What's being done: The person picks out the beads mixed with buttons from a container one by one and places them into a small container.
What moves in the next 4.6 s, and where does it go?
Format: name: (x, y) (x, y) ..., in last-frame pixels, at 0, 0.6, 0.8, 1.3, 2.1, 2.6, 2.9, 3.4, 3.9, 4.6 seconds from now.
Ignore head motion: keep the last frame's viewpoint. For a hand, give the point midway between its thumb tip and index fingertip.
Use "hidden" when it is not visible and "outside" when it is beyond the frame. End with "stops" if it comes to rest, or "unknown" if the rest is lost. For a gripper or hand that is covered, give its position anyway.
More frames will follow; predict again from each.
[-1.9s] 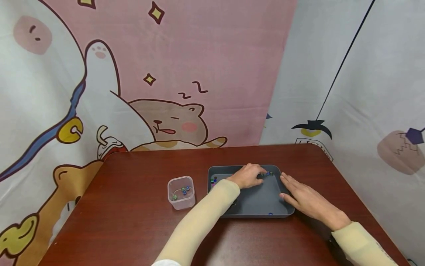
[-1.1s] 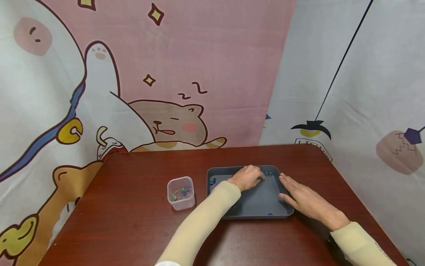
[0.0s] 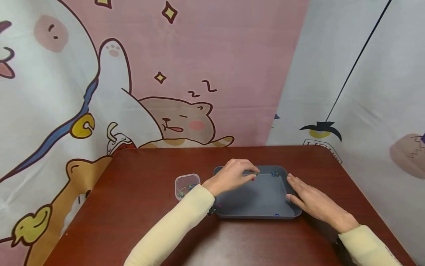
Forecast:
green glass bead: (257, 174) (225, 173) (214, 173) (195, 180) (189, 187) hidden hidden hidden hidden hidden
left hand: (264, 176) (230, 174) (219, 175) (200, 181) (193, 189) (201, 183) (225, 177) (266, 176) (286, 177) (286, 176)

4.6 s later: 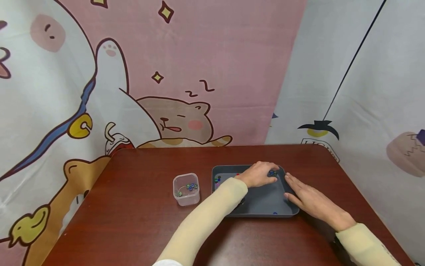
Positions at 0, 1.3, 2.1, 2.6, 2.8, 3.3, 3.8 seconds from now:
blue glass bead: (271, 173) hidden (273, 178) (276, 174) (274, 173) (249, 169) (211, 172)
left hand: (284, 175) (280, 180) (279, 179) (282, 176) (280, 175) (254, 172) (217, 175)

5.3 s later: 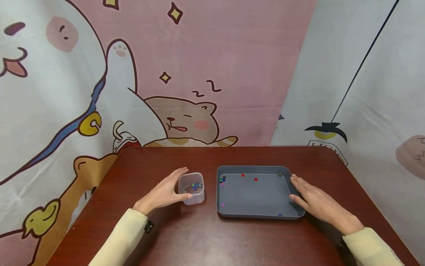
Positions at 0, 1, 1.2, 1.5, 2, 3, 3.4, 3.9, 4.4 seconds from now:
green glass bead: (280, 175) (280, 175) (280, 175) (280, 175) (281, 176) (274, 169) (253, 167) (223, 170) hidden
right hand: (295, 189) (286, 177) (286, 176) (286, 177) (286, 178) (280, 173) (258, 170) (227, 172) unknown

